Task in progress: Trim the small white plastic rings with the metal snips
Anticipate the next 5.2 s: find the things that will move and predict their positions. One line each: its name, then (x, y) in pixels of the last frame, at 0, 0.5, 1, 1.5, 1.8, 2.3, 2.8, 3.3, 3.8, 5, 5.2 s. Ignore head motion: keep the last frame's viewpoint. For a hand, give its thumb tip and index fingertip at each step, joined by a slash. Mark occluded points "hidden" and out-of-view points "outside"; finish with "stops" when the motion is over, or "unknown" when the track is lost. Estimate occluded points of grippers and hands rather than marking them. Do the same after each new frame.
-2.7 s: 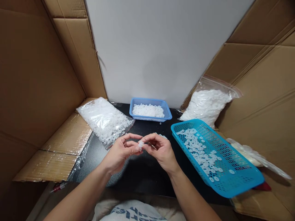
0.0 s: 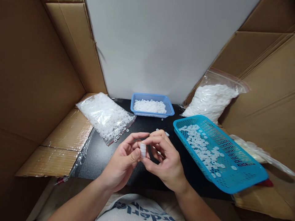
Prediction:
metal snips: (158, 153) (157, 154) (155, 156) (197, 138) (200, 141) (162, 151) (160, 152) (158, 154) (159, 152) (158, 157) (161, 156)
left hand: (145, 147)/(147, 134) (145, 147)/(149, 132) (144, 147)/(143, 131) (141, 143)/(141, 142) (142, 142)/(142, 145) (148, 147)/(149, 137) (147, 147)/(149, 137) (146, 147)/(150, 137) (149, 151)/(149, 135) (141, 148)/(143, 145) (145, 151)/(142, 147)
right hand: (140, 154)/(142, 146) (140, 155)/(141, 147) (137, 158)/(140, 147) (182, 129)/(183, 132) (183, 137)/(183, 134) (142, 156)/(143, 147) (141, 158)/(143, 149) (140, 158)/(143, 150) (140, 159)/(143, 150) (143, 157)/(138, 147) (146, 154)/(142, 148)

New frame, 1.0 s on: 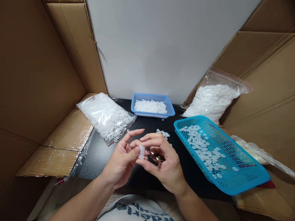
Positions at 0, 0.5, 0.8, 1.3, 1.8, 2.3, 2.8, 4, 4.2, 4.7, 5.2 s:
metal snips: (156, 157) (199, 138) (201, 141) (162, 151) (160, 153) (159, 154) (160, 153) (158, 157) (161, 157) (151, 154) (148, 154)
left hand: (145, 148)/(143, 131) (142, 143)/(142, 143) (143, 143)/(143, 146) (149, 148)/(150, 138) (148, 147)/(150, 137) (146, 148)/(150, 138) (150, 152)/(150, 136) (142, 148)/(143, 145) (145, 152)/(142, 147) (147, 155)/(139, 151) (147, 155)/(140, 152)
right hand: (137, 158)/(141, 148) (183, 130)/(184, 133) (184, 137)/(184, 135) (142, 157)/(143, 148) (141, 158)/(144, 150) (140, 159)/(143, 151) (141, 160)/(144, 151) (144, 157)/(138, 148) (147, 155)/(142, 148) (154, 157)/(153, 142) (154, 157)/(149, 143)

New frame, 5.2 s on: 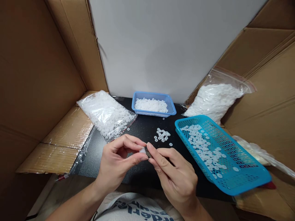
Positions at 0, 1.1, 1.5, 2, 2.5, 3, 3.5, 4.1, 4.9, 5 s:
metal snips: (149, 153) (162, 143) (157, 149) (160, 142) (165, 143) (164, 145) (162, 150) (159, 164) (149, 150) (148, 151)
left hand: (148, 154)/(141, 151) (149, 157)/(145, 139) (148, 158)/(146, 139) (150, 160)/(145, 138) (147, 159)/(136, 131) (147, 158)/(136, 132) (145, 155)/(149, 150) (151, 161)/(146, 131) (145, 152)/(136, 131) (145, 153)/(135, 132)
right hand: (154, 156)/(150, 142) (159, 147)/(152, 136) (148, 151)/(145, 150) (151, 149)/(148, 150) (158, 137)/(154, 124) (163, 147)/(151, 142) (142, 148)/(144, 150) (145, 156)/(135, 159) (153, 154)/(153, 137) (153, 153)/(151, 137)

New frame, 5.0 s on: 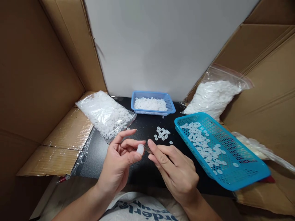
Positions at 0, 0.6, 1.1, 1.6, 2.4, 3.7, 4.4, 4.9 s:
metal snips: (148, 150) (147, 152) (149, 152) (152, 152) (156, 142) (155, 115) (130, 129) (129, 129)
stack of white plastic rings: (140, 149) (140, 152) (141, 153) (141, 153) (147, 153) hidden hidden hidden
left hand: (145, 152)/(135, 132) (145, 154)/(134, 133) (146, 156)/(136, 130) (145, 155)/(135, 131) (148, 157)/(141, 130) (134, 142)/(132, 128) (114, 137)/(120, 131) (118, 140)/(121, 140)
right hand: (153, 152)/(150, 137) (152, 153)/(145, 138) (161, 149)/(153, 134) (157, 155)/(155, 142) (148, 146)/(146, 150) (142, 114)/(143, 119) (124, 130)/(125, 125) (121, 129)/(122, 125)

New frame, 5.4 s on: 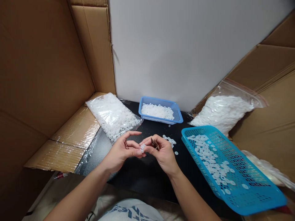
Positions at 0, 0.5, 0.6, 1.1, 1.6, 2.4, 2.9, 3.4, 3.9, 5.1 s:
metal snips: (154, 144) (169, 160) (170, 161) (172, 162) (172, 163) (170, 162) (167, 164) (158, 154) (156, 154) (168, 155)
stack of white plastic rings: (143, 148) (156, 155) (157, 157) (158, 161) (158, 161) (157, 159) (152, 153) (150, 153) (150, 154) (155, 158)
left hand: (144, 151)/(141, 136) (158, 152)/(156, 138) (160, 154)/(159, 139) (161, 157)/(161, 140) (161, 155)/(162, 138) (161, 164)/(158, 145) (157, 157)/(152, 144) (157, 156)/(153, 148) (160, 156)/(155, 149) (161, 164)/(160, 152)
right hand: (142, 146)/(145, 145) (152, 159)/(155, 152) (152, 162)/(155, 154) (153, 168)/(156, 158) (153, 168)/(155, 158) (151, 163)/(154, 156) (159, 158)/(155, 146) (164, 157)/(156, 143) (163, 157)/(157, 141) (164, 160)/(156, 154)

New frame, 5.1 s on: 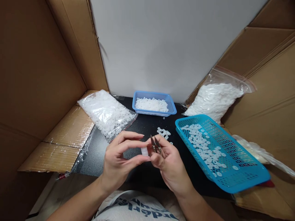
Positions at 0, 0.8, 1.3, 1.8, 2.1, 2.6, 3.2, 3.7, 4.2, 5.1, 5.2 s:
metal snips: (156, 147) (154, 139) (150, 148) (147, 151) (146, 151) (145, 151) (143, 153) (155, 151) (168, 149) (147, 141) (148, 141)
stack of white plastic rings: (145, 151) (146, 148) (139, 150) (140, 153) (140, 153) (140, 154) (139, 156) (141, 156) (143, 156) (142, 151) (143, 153)
left hand: (151, 156)/(148, 145) (148, 152)/(148, 144) (145, 154)/(141, 150) (147, 158)/(140, 154) (146, 160)/(139, 156) (147, 160)/(138, 156) (146, 162)/(136, 159) (147, 164)/(144, 154) (149, 162)/(147, 153) (146, 154)/(143, 150) (147, 153)/(143, 150)
right hand: (151, 152)/(147, 147) (146, 140)/(142, 150) (153, 152)/(148, 136) (152, 153)/(143, 139) (152, 153)/(140, 141) (150, 153)/(142, 145) (149, 153)/(138, 145) (164, 138)/(154, 125) (152, 143)/(153, 151) (147, 144)/(141, 155) (146, 146)/(143, 157)

